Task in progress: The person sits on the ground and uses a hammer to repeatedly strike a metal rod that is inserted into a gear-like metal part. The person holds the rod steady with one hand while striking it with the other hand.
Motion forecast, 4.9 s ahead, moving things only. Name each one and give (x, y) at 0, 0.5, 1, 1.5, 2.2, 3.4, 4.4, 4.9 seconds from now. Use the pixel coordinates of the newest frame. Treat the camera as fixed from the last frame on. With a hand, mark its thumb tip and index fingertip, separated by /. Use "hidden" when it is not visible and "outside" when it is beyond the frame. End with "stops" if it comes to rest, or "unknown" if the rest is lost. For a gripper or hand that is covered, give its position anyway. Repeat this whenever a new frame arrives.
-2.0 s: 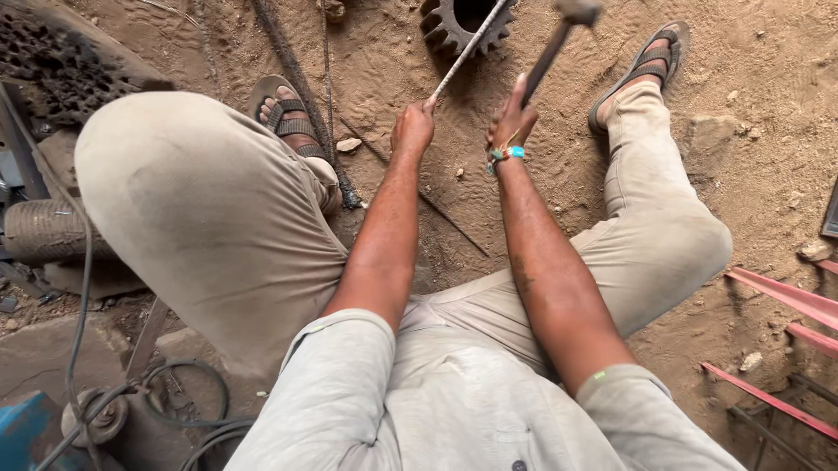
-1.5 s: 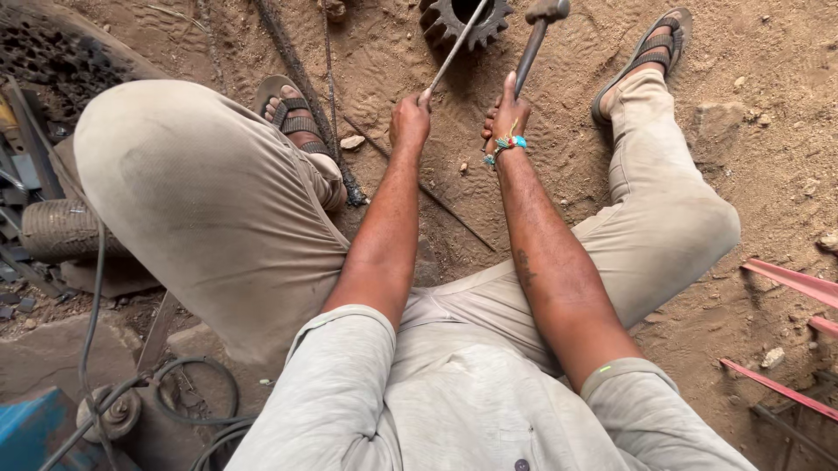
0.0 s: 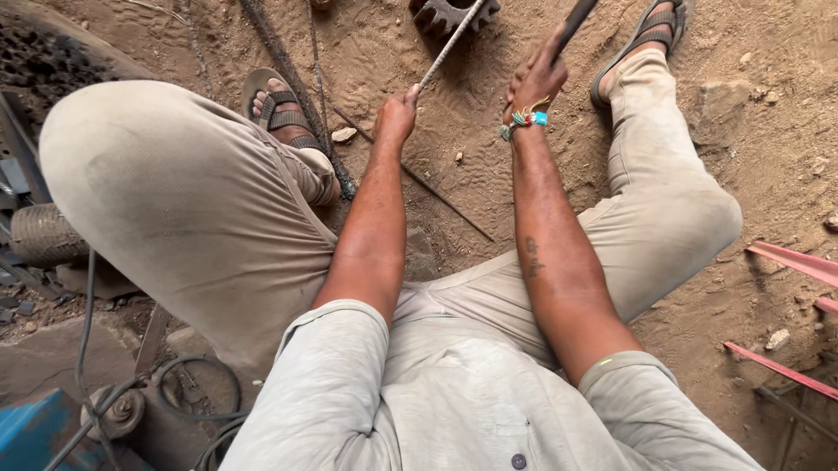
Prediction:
metal hammer: (568, 29) (512, 43) (540, 38) (540, 14) (556, 21) (549, 25) (532, 27) (534, 24)
right hand: (572, 11)/(539, 50) (502, 37)/(492, 82) (533, 22)/(509, 56) (544, 2)/(518, 46) (543, 14)/(516, 46) (551, 16)/(518, 43) (541, 22)/(511, 72) (539, 20)/(514, 66)

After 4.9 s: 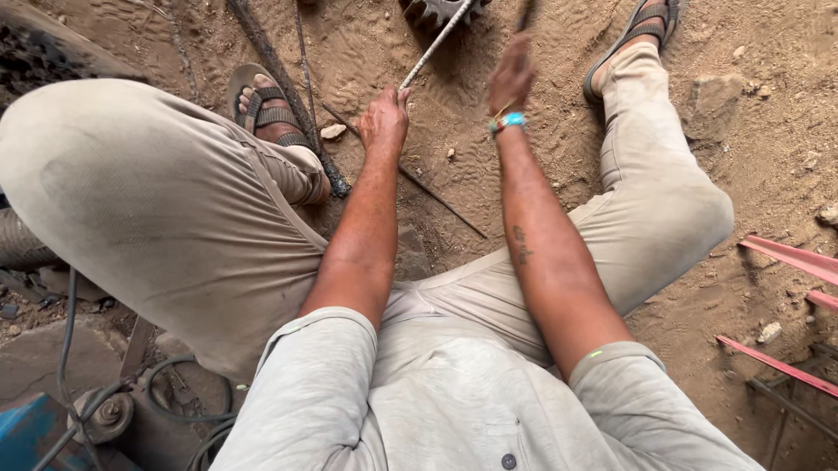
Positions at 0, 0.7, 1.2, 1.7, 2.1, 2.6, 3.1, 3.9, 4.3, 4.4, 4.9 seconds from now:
metal hammer: (525, 17) (512, 18) (564, 11) (552, 21) (506, 33) (539, 21) (548, 23) (564, 18) (519, 21) (549, 11) (523, 30)
left hand: (412, 78)/(399, 95) (412, 81)/(403, 98) (409, 79)/(402, 87) (408, 73)/(402, 80) (400, 80)/(400, 76) (400, 77)/(399, 79) (407, 65)/(396, 64) (408, 72)/(398, 77) (407, 74)/(398, 75) (409, 76)/(402, 79) (413, 68)/(407, 81)
right hand: (530, 13)/(505, 60) (530, 14)/(498, 55) outside/(539, 16) outside/(550, 15) (513, 27)/(486, 75) (540, 6)/(507, 35) outside/(527, 24) outside/(539, 25) (520, 14)/(497, 61) outside/(521, 25) (527, 23)/(498, 70)

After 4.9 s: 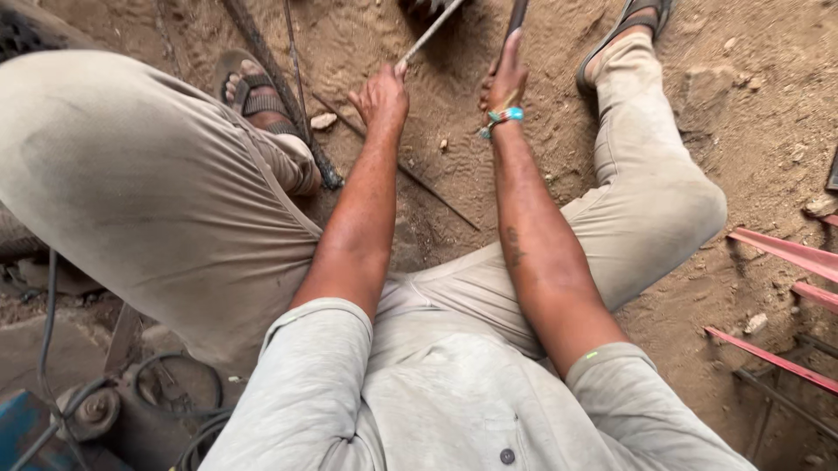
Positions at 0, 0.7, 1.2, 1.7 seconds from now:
metal hammer: (516, 18) (655, 24) (670, 10) outside
ribbed steel rod: (435, 26) (474, 10) (484, 14) outside
left hand: (405, 56)/(399, 71) (467, 54)/(470, 74) (486, 42)/(486, 59) (498, 17)/(491, 35)
right hand: (520, 11)/(491, 59) outside unknown

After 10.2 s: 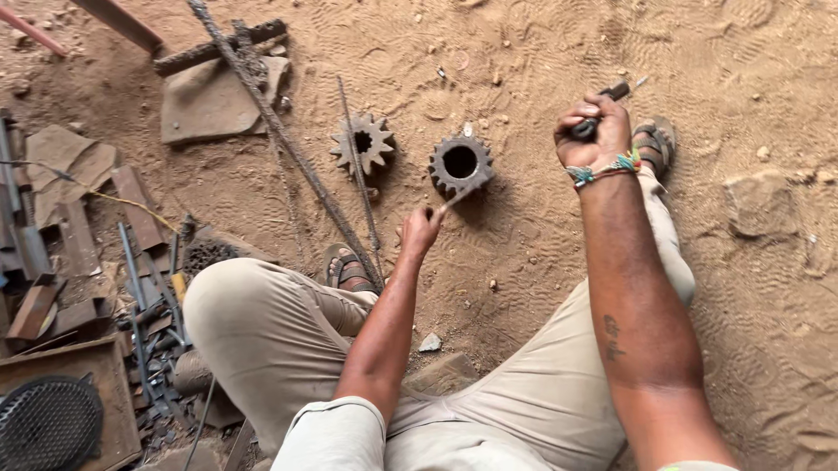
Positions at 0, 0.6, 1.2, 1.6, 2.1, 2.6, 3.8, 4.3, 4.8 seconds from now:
metal hammer: (602, 107) (589, 113) (552, 131) (510, 157) (500, 175) (492, 174) (490, 176) (496, 182) (487, 179)
thin ribbed steel rod: (461, 195) (456, 166) (457, 168) (455, 168) (449, 181) (446, 189) (452, 179) (443, 199) (439, 194)
left hand: (446, 202)/(438, 214) (437, 222)/(441, 241) (447, 229)/(443, 234) (448, 232)/(448, 237) (447, 224)/(453, 240) (458, 222)/(466, 238) (472, 191)/(484, 204) (457, 233)/(467, 250) (446, 233)/(458, 246)
right hand: (587, 88)/(596, 101) (576, 98)/(581, 108) (536, 123)/(538, 129) (497, 159)/(501, 168) (487, 196)/(505, 201) (485, 206)/(506, 199) (481, 202)/(503, 199) (495, 206)/(509, 203) (486, 191)/(493, 208)

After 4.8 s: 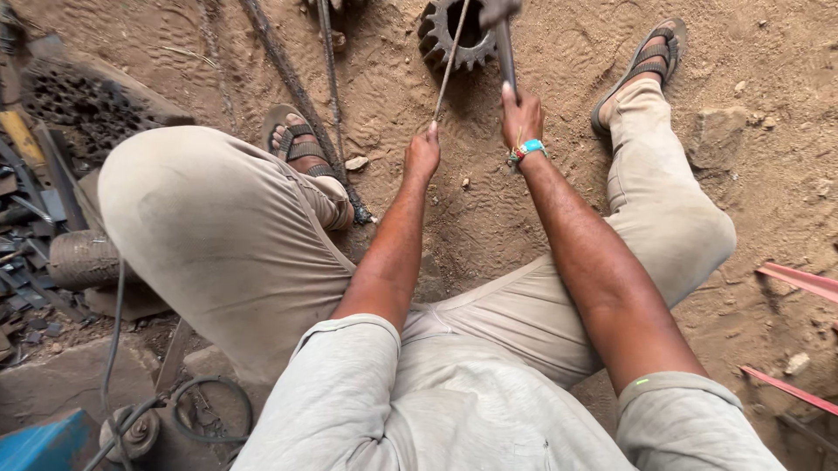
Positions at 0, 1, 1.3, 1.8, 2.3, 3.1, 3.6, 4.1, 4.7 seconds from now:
metal hammer: (505, 50) (528, 32) (538, 35) (499, 55) (529, 32) (484, 42) (522, 35) (519, 38) (515, 42)
thin ribbed steel rod: (450, 59) (452, 66) (450, 68) (449, 67) (453, 64) (441, 72) (449, 81) (453, 84) (460, 89)
left hand: (436, 110)/(441, 128) (435, 132)/(429, 149) (432, 131)/(423, 147) (427, 133)/(421, 151) (430, 136)/(415, 152) (431, 142)/(419, 163) (436, 154)/(420, 169) (438, 161)/(424, 186) (460, 147)/(450, 181)
right hand: (503, 67)/(499, 90) (515, 30)/(527, 26) (527, 30)/(516, 60) (496, 43)/(496, 66) (520, 13)/(508, 37) (479, 36)/(481, 66) (509, 13)/outside unknown

